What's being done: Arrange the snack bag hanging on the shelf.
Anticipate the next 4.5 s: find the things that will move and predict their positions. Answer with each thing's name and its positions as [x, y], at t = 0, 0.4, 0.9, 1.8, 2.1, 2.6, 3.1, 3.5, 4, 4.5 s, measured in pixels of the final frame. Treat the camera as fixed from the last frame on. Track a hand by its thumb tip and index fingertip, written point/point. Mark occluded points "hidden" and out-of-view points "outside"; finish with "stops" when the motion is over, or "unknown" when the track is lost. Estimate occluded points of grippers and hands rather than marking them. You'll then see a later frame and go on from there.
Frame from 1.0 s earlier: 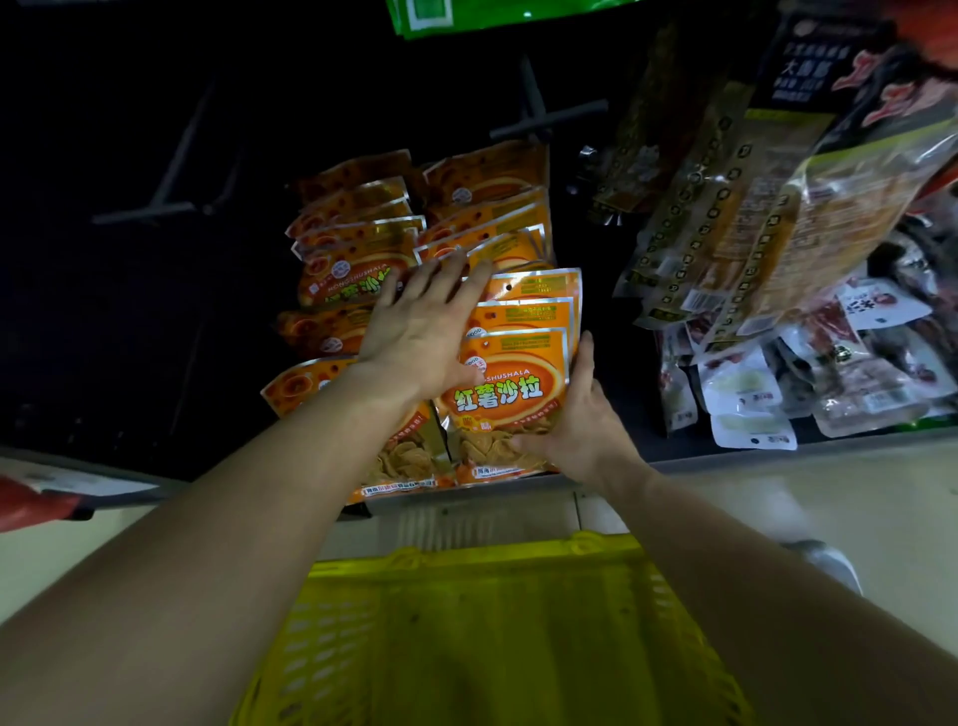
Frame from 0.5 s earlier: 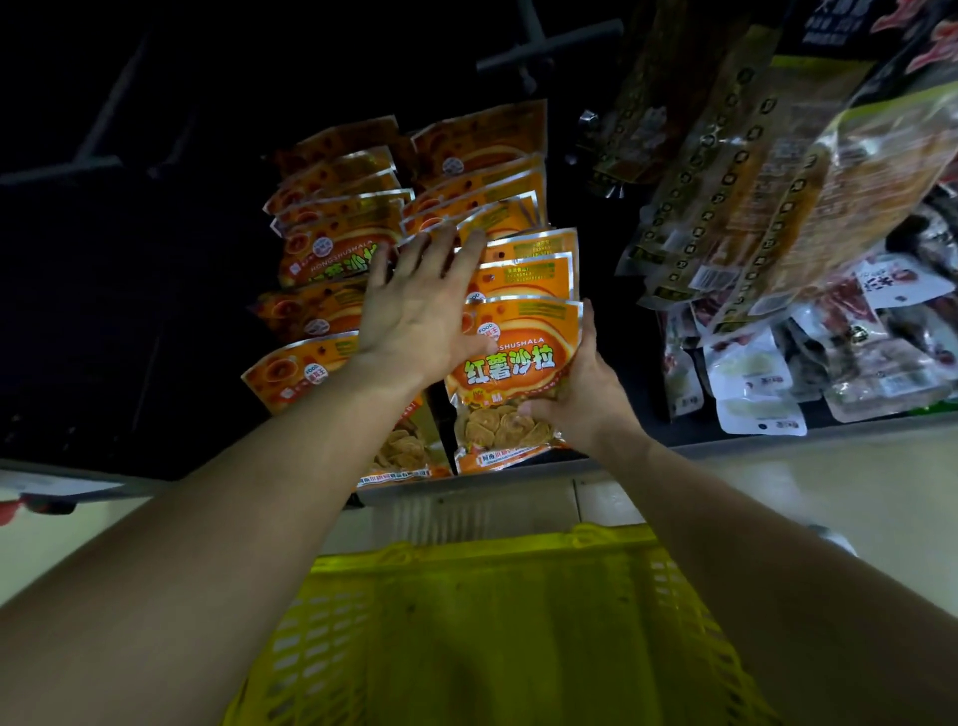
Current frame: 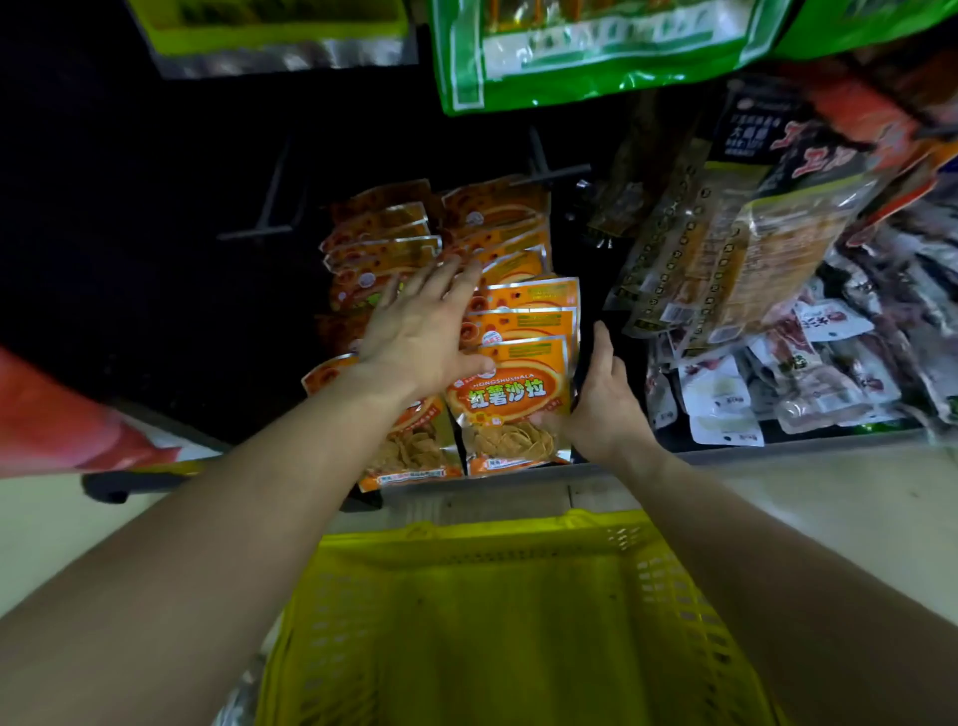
left hand: [496, 362]/[474, 252] [394, 415]/[355, 298] [412, 411]/[370, 305] [391, 389]/[379, 335] [381, 390]/[371, 365] [390, 384]/[380, 354] [386, 360]/[380, 348] [388, 361]/[374, 345] [391, 364]/[373, 349] [395, 365]/[378, 354]
right hand: [529, 414]/[599, 321] [466, 437]/[505, 352] [421, 458]/[444, 350] [440, 387]/[441, 329] [441, 362]/[430, 326] [446, 346]/[428, 335] [424, 360]/[425, 328] [424, 378]/[430, 332] [413, 458]/[384, 425] [398, 472]/[376, 418]

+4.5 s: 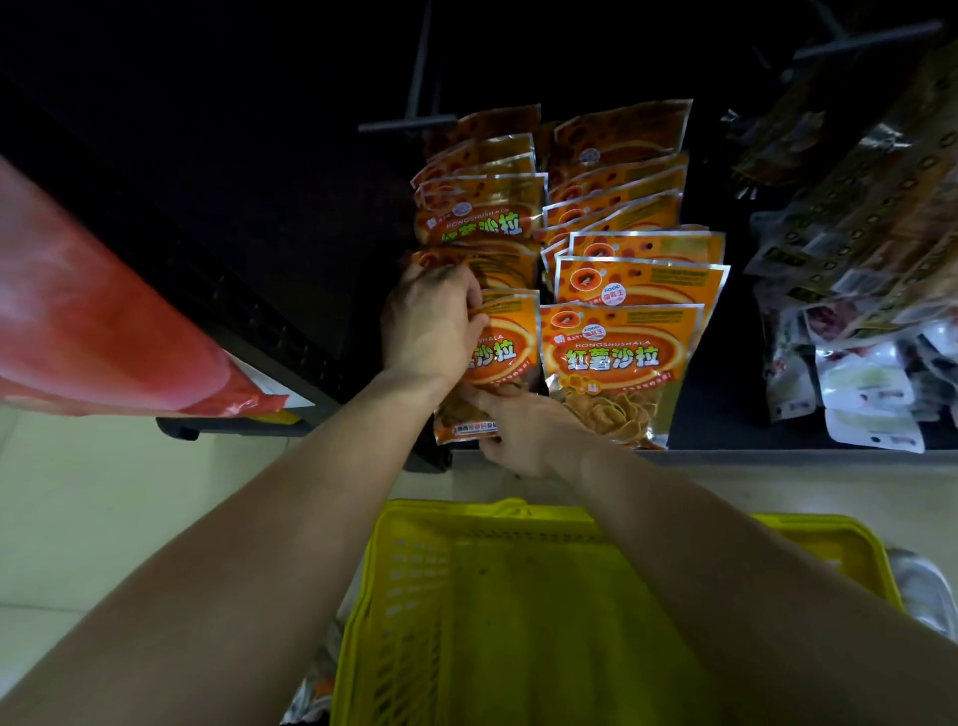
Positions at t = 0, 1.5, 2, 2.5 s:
left hand: [490, 322]/[475, 307] [526, 207]/[479, 122] unknown
right hand: [481, 439]/[458, 378] [542, 231]/[571, 138] unknown

